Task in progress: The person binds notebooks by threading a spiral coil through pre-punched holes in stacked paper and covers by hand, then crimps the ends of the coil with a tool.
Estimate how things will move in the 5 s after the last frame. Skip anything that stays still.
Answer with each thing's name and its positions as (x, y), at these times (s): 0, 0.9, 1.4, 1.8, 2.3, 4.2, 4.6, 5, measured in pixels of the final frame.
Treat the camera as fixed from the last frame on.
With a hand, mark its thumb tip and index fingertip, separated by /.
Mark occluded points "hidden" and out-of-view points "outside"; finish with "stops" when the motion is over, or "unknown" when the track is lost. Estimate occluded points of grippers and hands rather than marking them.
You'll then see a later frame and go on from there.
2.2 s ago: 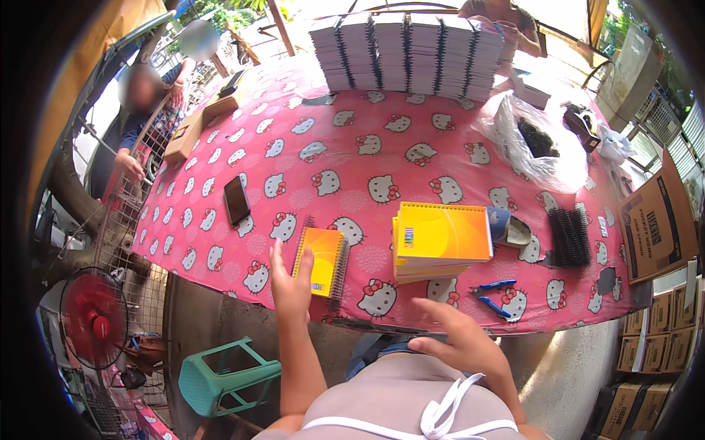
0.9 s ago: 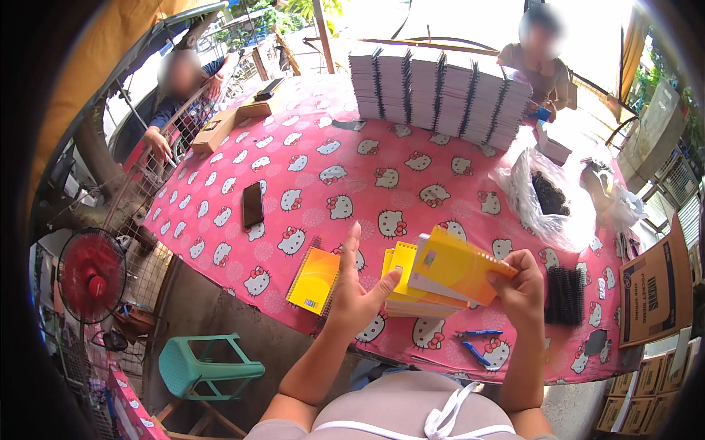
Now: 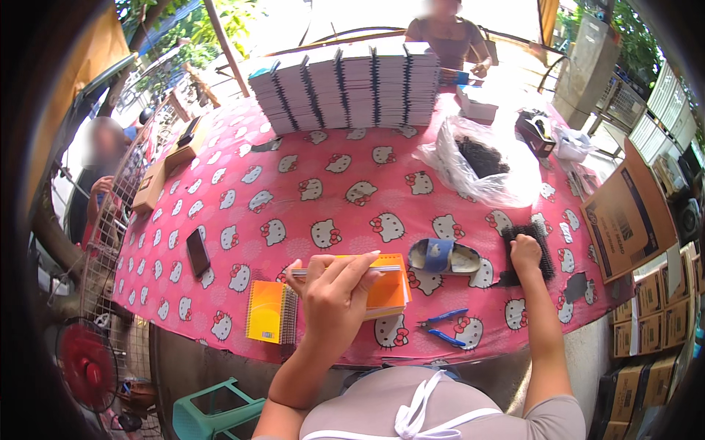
yellow-orange notebook: (350, 271) (346, 273) (343, 274) (359, 275) (357, 277) (364, 282) (364, 288) (355, 287)
blue slipper: (444, 257) (444, 257) (444, 257) (444, 257) (444, 257) (385, 209) (427, 269) (427, 269)
black spiral coil: hidden (418, 252) (407, 260) (417, 261) (416, 262) (382, 253) (388, 258) (366, 261)
left hand: (374, 274)/(374, 257) (376, 274)/(367, 262) (377, 276)/(370, 263) (386, 279)/(377, 263) (385, 281)/(376, 261) (329, 276)/(324, 261) (348, 274)/(341, 253) (343, 278)/(337, 259)
right hand: (511, 243)/(518, 243) (429, 257)/(417, 243) (415, 271)/(413, 259) (395, 279)/(403, 255) (424, 248)/(430, 247) (409, 227)/(403, 203) (485, 236)/(493, 219) (368, 303)/(364, 272)

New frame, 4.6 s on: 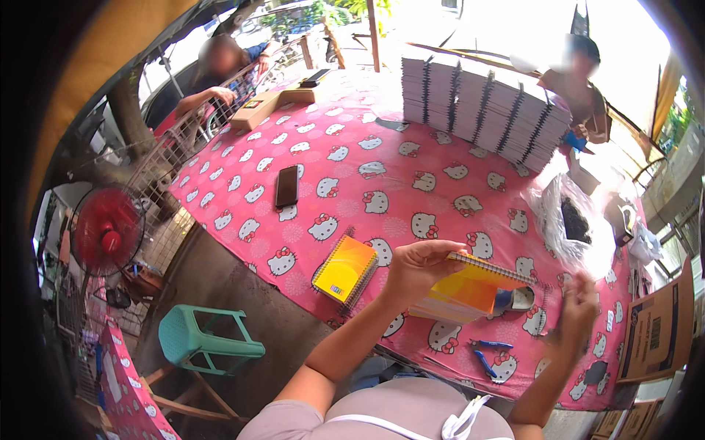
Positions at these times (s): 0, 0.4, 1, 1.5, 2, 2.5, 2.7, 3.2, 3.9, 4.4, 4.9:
yellow-orange notebook: (471, 282) (464, 277) (472, 276) (476, 284) (336, 257) (337, 271) stops
yellow-orange notebook: (465, 267) (465, 267) (465, 267) (465, 267) (465, 267) (487, 254) (532, 229) (519, 252) (519, 245) (514, 251) (508, 257)
black spiral coil: (492, 267) (473, 261) (496, 287) (499, 297) (345, 262) (335, 262) (332, 262) (326, 262) stops
black spiral coil: hidden hidden hidden hidden hidden hidden hidden (535, 285) (526, 291) (523, 289) (519, 286)
left hand: (461, 264)/(465, 244) (456, 266)/(459, 247) (468, 318)/(472, 304) (468, 322)/(475, 315) (336, 228)/(347, 212) (386, 253)/(377, 231) (403, 243)/(388, 205) (480, 276)/(484, 269) (482, 276)/(487, 266) (483, 280)/(481, 262) (479, 286)/(479, 268)
right hand: (565, 285)/(576, 274) (479, 293)/(492, 265) (482, 362)/(498, 344) (485, 362)/(475, 351) (485, 355)/(502, 339) (494, 280)/(503, 273) (508, 280)/(524, 272) (532, 285)/(540, 277) (514, 288)/(514, 274) (515, 291)/(517, 271) (501, 288)/(511, 276)

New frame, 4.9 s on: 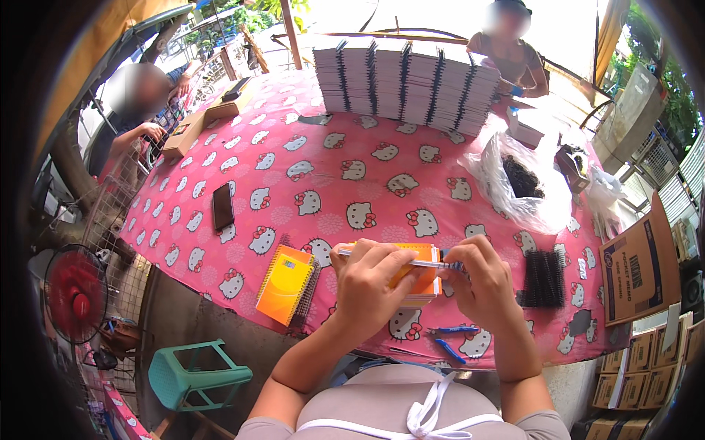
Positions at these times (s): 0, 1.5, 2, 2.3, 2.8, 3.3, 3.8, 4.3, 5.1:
yellow-orange notebook: (391, 262) (387, 275) (381, 274) (383, 275) (370, 275) (386, 270) (384, 273) (279, 288) (292, 277)
blue slipper: (454, 269) (434, 212) (437, 214) (469, 278) stops
blue-handled pliers: (448, 339) (448, 339) (448, 339) (448, 339) (448, 339) (447, 332) (409, 335) (435, 335) (435, 335)
black spiral coil: (457, 266) (425, 256) (415, 252) (420, 252) (406, 263) (411, 271) (411, 278) (260, 276) (274, 267)
left hand: (415, 274)/(410, 256) (385, 253)/(369, 230) (362, 257)/(358, 234) (365, 258)/(361, 238) (379, 265)/(371, 250) (401, 299)/(393, 291) (390, 305)/(391, 302) (248, 296)/(245, 299) (248, 291)/(266, 278)
right hand: (438, 272)/(446, 257) (446, 226)/(446, 201) (462, 230)/(463, 208) (497, 254)/(497, 237) (439, 321)/(448, 297) (441, 345)/(451, 323) (416, 346)/(409, 326) (396, 354)/(401, 335) (318, 243)/(314, 247)

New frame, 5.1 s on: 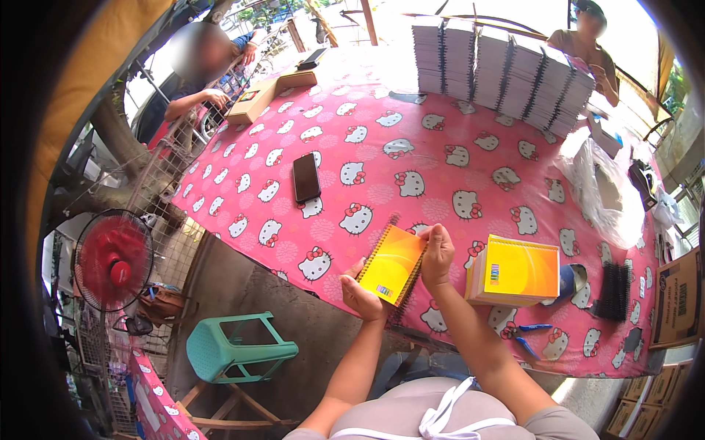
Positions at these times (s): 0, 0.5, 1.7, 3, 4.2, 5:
yellow-orange notebook: (521, 267) (521, 267) (542, 267) (557, 257) (555, 259) (557, 266)
black spiral coil: hidden hidden hidden (591, 278) (579, 268) (578, 284)
left hand: (339, 277)/(359, 263) (373, 270)/(371, 247) (532, 279)/(550, 247) (555, 264)/(553, 256) (560, 270)/(556, 251) (547, 274)/(552, 258)
right hand: (430, 230)/(422, 234) (551, 262)/(568, 250) (536, 281)/(551, 268) (593, 269)/(602, 273) (572, 274)/(574, 255) (573, 285)/(577, 268)

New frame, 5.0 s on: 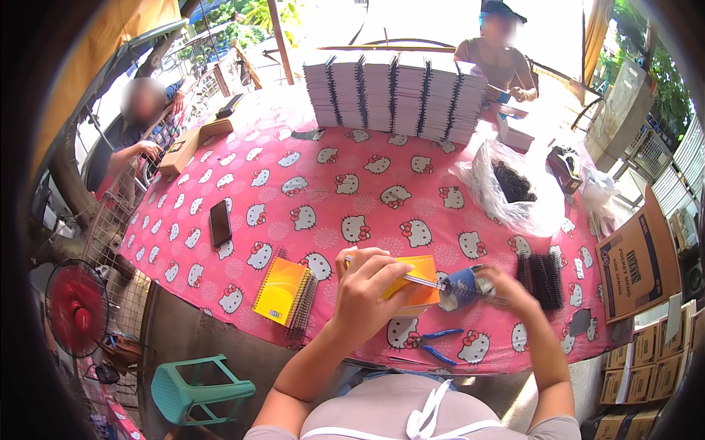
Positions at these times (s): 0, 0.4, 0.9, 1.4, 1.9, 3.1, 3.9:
yellow-orange notebook: (397, 275) (395, 276) (405, 278) (391, 283) (378, 279) (320, 269) (278, 294)
yellow-orange notebook: (413, 284) (413, 284) (413, 284) (413, 284) (413, 284) (413, 284) (434, 276)
blue slipper: (466, 287) (534, 224) (464, 235) (420, 225) (459, 265) stops
black spiral coil: (446, 288) (452, 274) (433, 266) (412, 267) (405, 279) (321, 268) (295, 298)
left hand: (410, 284)/(407, 268) (421, 276)/(416, 253) (389, 266)/(376, 238) (372, 272)/(367, 250) (400, 314)/(396, 305) (300, 288)/(283, 282) (327, 267)/(308, 227)
right hand: (481, 287)/(482, 269) (490, 241)/(487, 222) (450, 240)/(450, 223) (449, 235)/(452, 218) (431, 350)/(439, 323) (430, 347)/(438, 329) (445, 270)/(456, 262)

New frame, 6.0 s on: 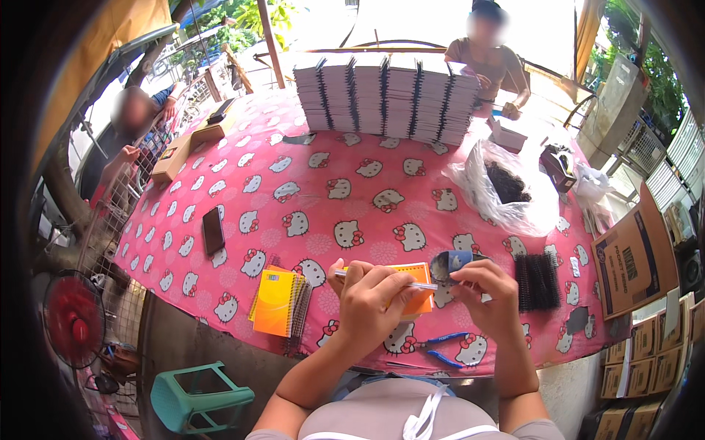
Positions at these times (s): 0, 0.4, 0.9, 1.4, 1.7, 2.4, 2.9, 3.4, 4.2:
yellow-orange notebook: (386, 283) (383, 281) (384, 284) (394, 287) (399, 296) (379, 298) (372, 294) (387, 296) (277, 296)
blue slipper: (456, 265) (456, 265) (456, 265) (460, 248) (449, 227) (419, 226) (454, 276) stops
blue-handled pliers: (441, 346) (441, 346) (441, 346) (441, 346) (441, 346) (441, 346) (433, 350) (426, 342) (437, 344)
black spiral coil: (454, 286) (449, 283) (455, 293) (459, 286) (450, 276) (415, 266) (413, 287) (416, 292) (297, 300)
left hand: (412, 287)/(408, 280) (412, 289)/(407, 276) (419, 293)/(412, 280) (425, 283)/(410, 263) (410, 273)/(391, 244) (364, 276)/(362, 262) (403, 316)/(400, 308) (400, 319)/(401, 311) (250, 312)/(249, 303)
right hand: (455, 286)/(455, 273) (443, 284)/(445, 273) (481, 269)/(488, 243) (469, 249)/(466, 232) (466, 250)/(455, 224) (449, 236)/(446, 218) (434, 358)/(443, 330) (422, 353)/(427, 324) (447, 301)/(457, 285)

